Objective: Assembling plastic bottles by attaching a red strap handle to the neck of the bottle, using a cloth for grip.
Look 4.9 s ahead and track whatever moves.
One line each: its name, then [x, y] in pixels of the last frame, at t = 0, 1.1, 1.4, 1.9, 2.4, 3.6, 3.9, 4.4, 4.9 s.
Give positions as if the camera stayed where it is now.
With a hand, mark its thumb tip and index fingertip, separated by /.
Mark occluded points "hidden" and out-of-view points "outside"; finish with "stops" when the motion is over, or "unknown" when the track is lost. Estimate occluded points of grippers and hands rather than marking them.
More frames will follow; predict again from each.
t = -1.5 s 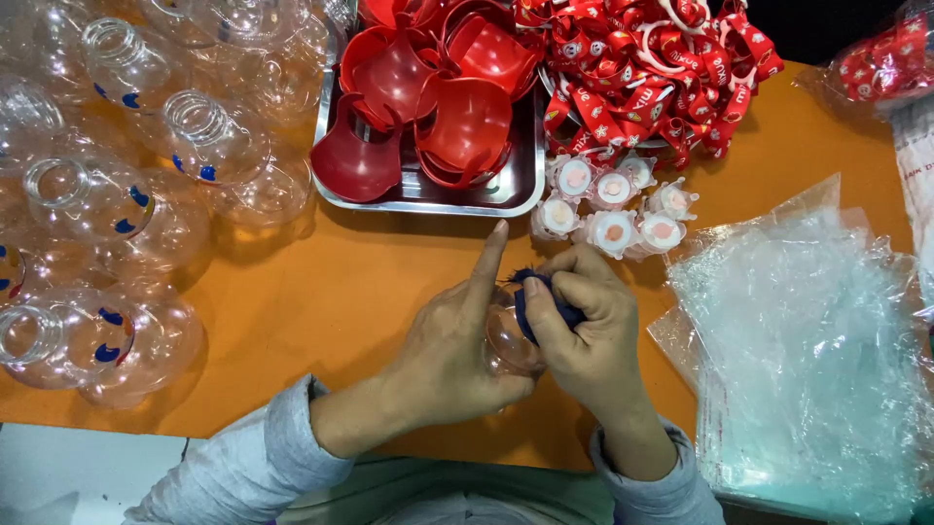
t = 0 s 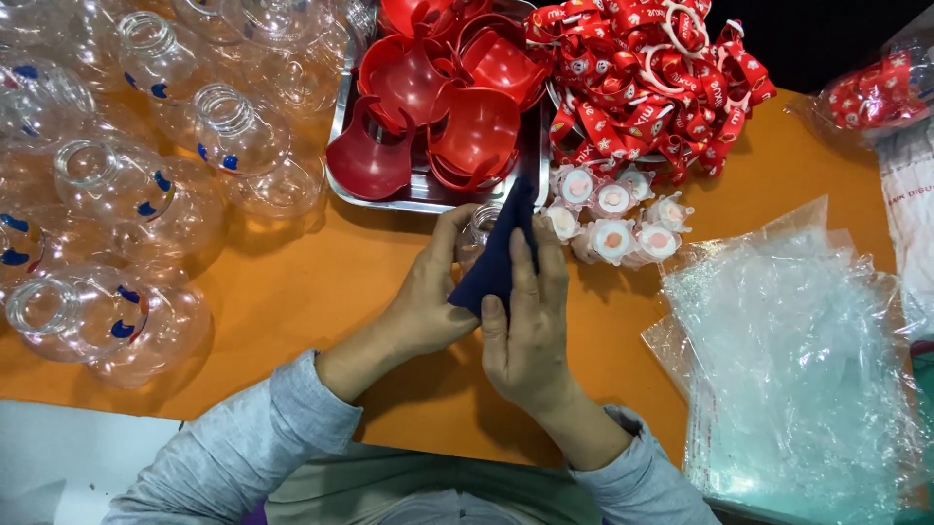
clear snowman-shaped plastic bottle: [477, 242] [469, 243] [462, 230] [482, 268] [492, 259] [464, 258] [450, 232] [464, 267] [474, 297]
dark blue cloth: [501, 255] [511, 243] [498, 278] [537, 272] [513, 297] [508, 252] [484, 285] [515, 276] [475, 284]
left hand: [481, 306]/[489, 215] [501, 274]/[448, 179] [482, 256]/[441, 177] [476, 283]/[471, 194] [466, 265]/[457, 176] [503, 303]/[441, 207] [481, 250]/[444, 196] [490, 273]/[460, 211] [484, 306]/[496, 240]
right hand: [495, 294]/[516, 234] [499, 299]/[509, 240] [461, 320]/[485, 281] [546, 287]/[529, 246] [536, 259]/[489, 262] [492, 300]/[511, 231] [465, 315]/[482, 283] [512, 286]/[491, 273] [469, 318]/[460, 256]

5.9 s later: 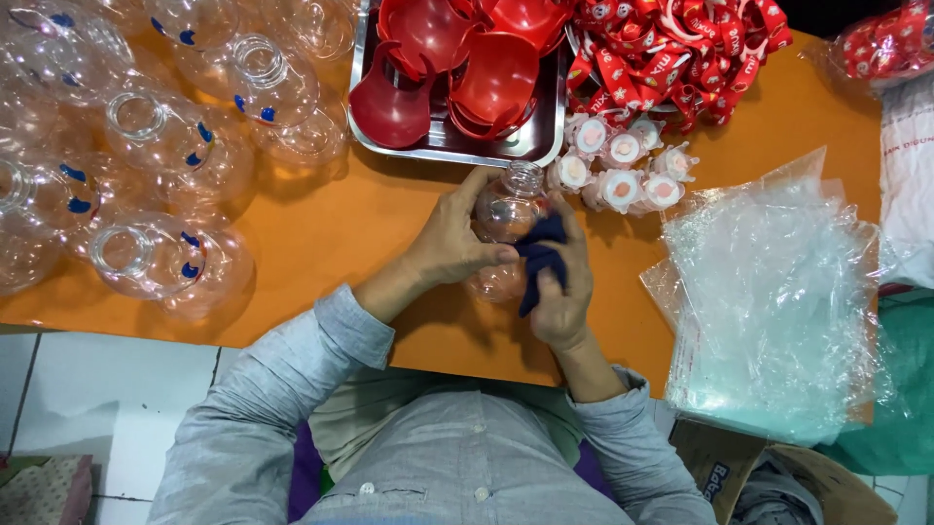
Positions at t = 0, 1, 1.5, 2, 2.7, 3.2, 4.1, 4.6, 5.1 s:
left hand: [530, 259]/[521, 175] [525, 213]/[522, 182] [515, 206]/[524, 160] [516, 211]/[519, 169] [509, 214]/[512, 165] [517, 238]/[518, 174] [517, 225]/[519, 168] [523, 244]/[525, 178] [516, 216]/[534, 181]
right hand: [545, 267]/[523, 244] [564, 254]/[543, 243] [561, 249]/[550, 240] [545, 244]/[557, 230] [530, 244]/[542, 244] [535, 243]/[543, 245] [537, 244]/[542, 245] [538, 241]/[540, 245] [540, 244]/[548, 236]

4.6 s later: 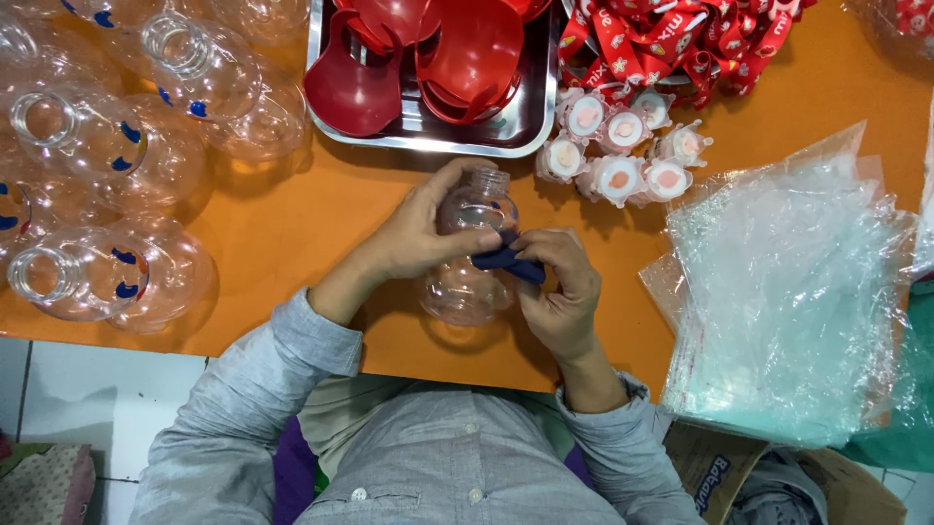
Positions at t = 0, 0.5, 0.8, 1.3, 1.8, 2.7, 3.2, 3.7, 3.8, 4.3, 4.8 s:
clear snowman-shaped plastic bottle: [471, 251] [474, 252] [478, 248] [482, 251] [473, 255] [505, 276] [476, 287] [469, 203] [473, 214] [467, 200] [456, 192]
dark blue cloth: [509, 258] [532, 256] [582, 221] [532, 238] [494, 244] [545, 202] [510, 229] [486, 262] [499, 263] [483, 259] [490, 277]
left hand: [497, 254]/[502, 175] [486, 224]/[510, 179] [503, 258]/[507, 180] [495, 240]/[505, 164] [502, 278]/[490, 145] [511, 293]/[516, 174] [513, 289]/[503, 170] [469, 206]/[464, 144] [473, 211]/[474, 148] [468, 213]/[455, 141] [395, 172]/[431, 130]
right hand: [513, 251]/[514, 257] [519, 250]/[526, 243] [586, 233]/[590, 223] [535, 257]/[527, 209] [500, 287]/[484, 241] [584, 220]/[550, 212] [528, 231]/[502, 233] [474, 310]/[475, 251] [498, 304]/[500, 245] [454, 305]/[479, 243] [463, 311]/[489, 271]

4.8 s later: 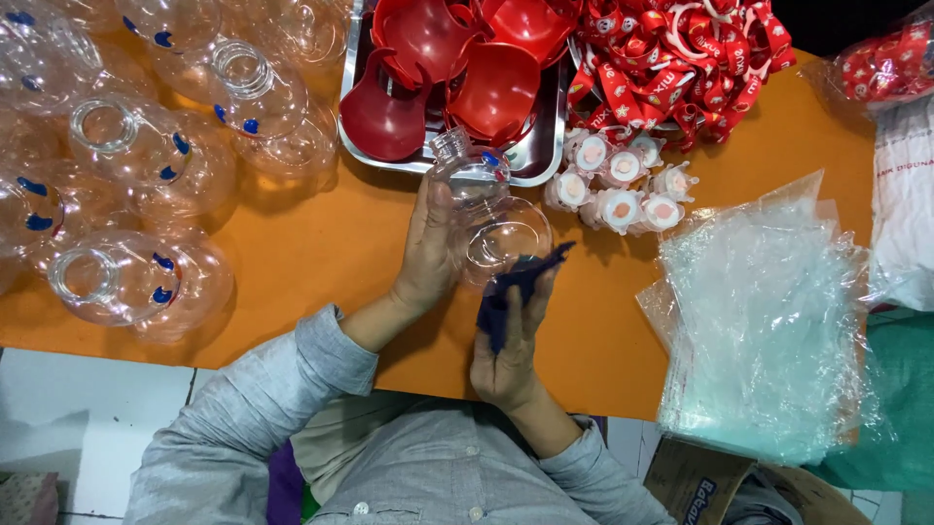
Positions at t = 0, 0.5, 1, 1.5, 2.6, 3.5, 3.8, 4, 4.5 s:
clear snowman-shaped plastic bottle: [489, 211] [496, 232] [500, 234] [504, 243] [515, 233] [421, 210] [425, 222] [427, 223] [423, 232]
dark blue cloth: [514, 292] [506, 302] [532, 299] [541, 264] [515, 296] [534, 270] [526, 269] [517, 251] [492, 235]
left hand: [437, 191]/[468, 156] [466, 231]/[463, 162] [501, 270]/[461, 176] [511, 273]/[490, 183] [518, 269]/[472, 171] [445, 237]/[402, 154] [449, 253]/[409, 165] [452, 250]/[419, 178] [352, 190]/[361, 153]
right hand: [485, 324]/[516, 285] [582, 271]/[519, 236] [599, 295]/[532, 240] [515, 338]/[540, 251] [577, 239]/[519, 225] [563, 257]/[537, 251] [546, 232]/[533, 214] [523, 211]/[519, 195] [480, 192]/[474, 184]

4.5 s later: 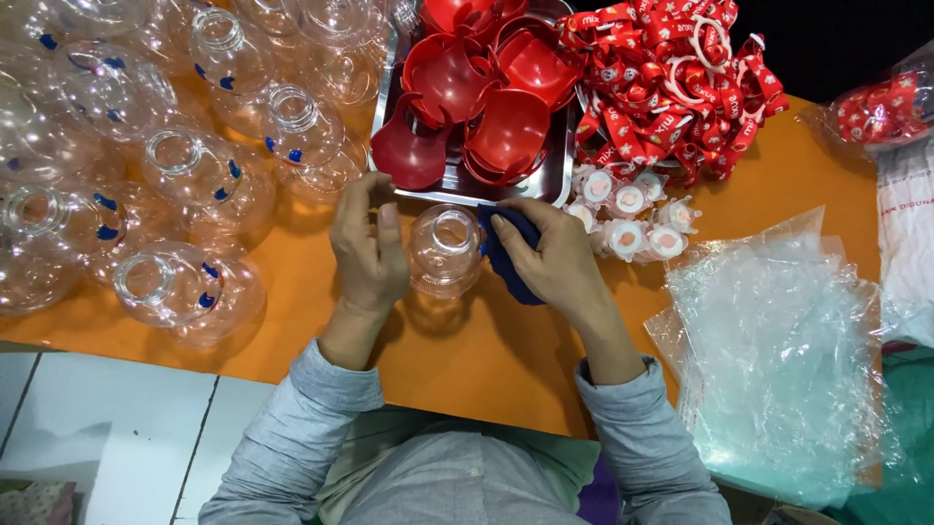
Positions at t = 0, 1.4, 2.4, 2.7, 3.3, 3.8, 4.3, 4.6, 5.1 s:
dark blue cloth: [506, 254] [469, 216] [511, 222] [546, 253] [572, 334] [559, 361] [600, 292] [518, 330] [539, 306]
red cape-shaped plastic piece: [409, 149] [409, 149] [475, 172] [513, 199] [536, 290] [515, 330] [521, 319] [534, 311] [506, 316]
left hand: [383, 208]/[391, 178] [385, 201]/[399, 174] [474, 274]/[440, 202] [471, 266]/[437, 189] [491, 358]/[484, 313] [515, 290]/[533, 281] [498, 272]/[525, 282] [508, 273]/[535, 276] [490, 281]/[512, 286]
right hand: [496, 214]/[491, 207] [448, 185]/[429, 172] [514, 190]/[510, 162] [562, 217]/[556, 192] [588, 298]/[571, 289] [563, 324]/[547, 312] [645, 304]/[651, 281] [504, 361]/[499, 327] [474, 375]/[520, 311]

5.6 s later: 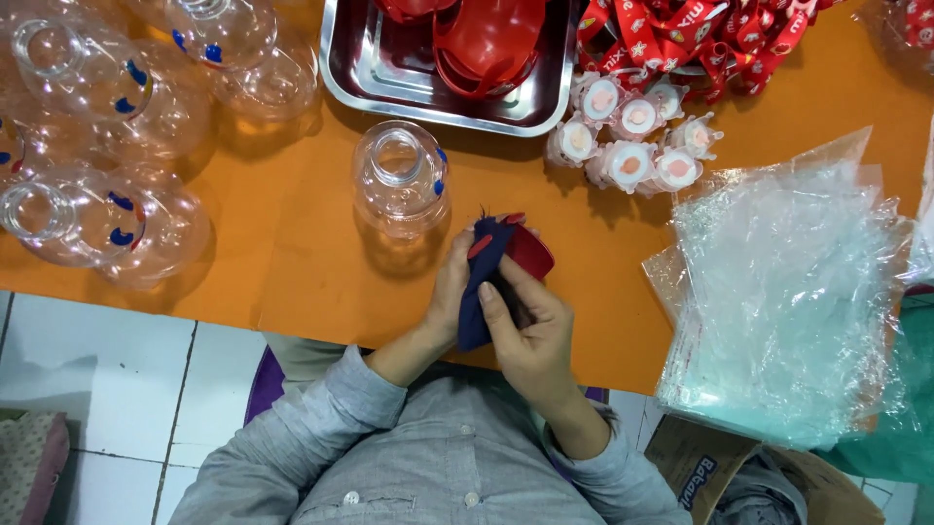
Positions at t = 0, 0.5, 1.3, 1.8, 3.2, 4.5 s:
dark blue cloth: [485, 284] [495, 283] [513, 235] [508, 274] [485, 286] [527, 234]
red cape-shaped plastic piece: [515, 255] [510, 247] [494, 261] [499, 250] [519, 252] [489, 218]
left hand: [481, 224]/[513, 229] [472, 219]/[508, 216] [472, 221]/[501, 229] [487, 217]/[521, 215] [512, 215]/[527, 215] [506, 225]/[517, 227]
right hand: [479, 288]/[482, 250] [483, 294]/[491, 276] [514, 240]/[518, 235] [505, 258]/[520, 287] [470, 309]/[484, 271] [512, 278]/[519, 236]

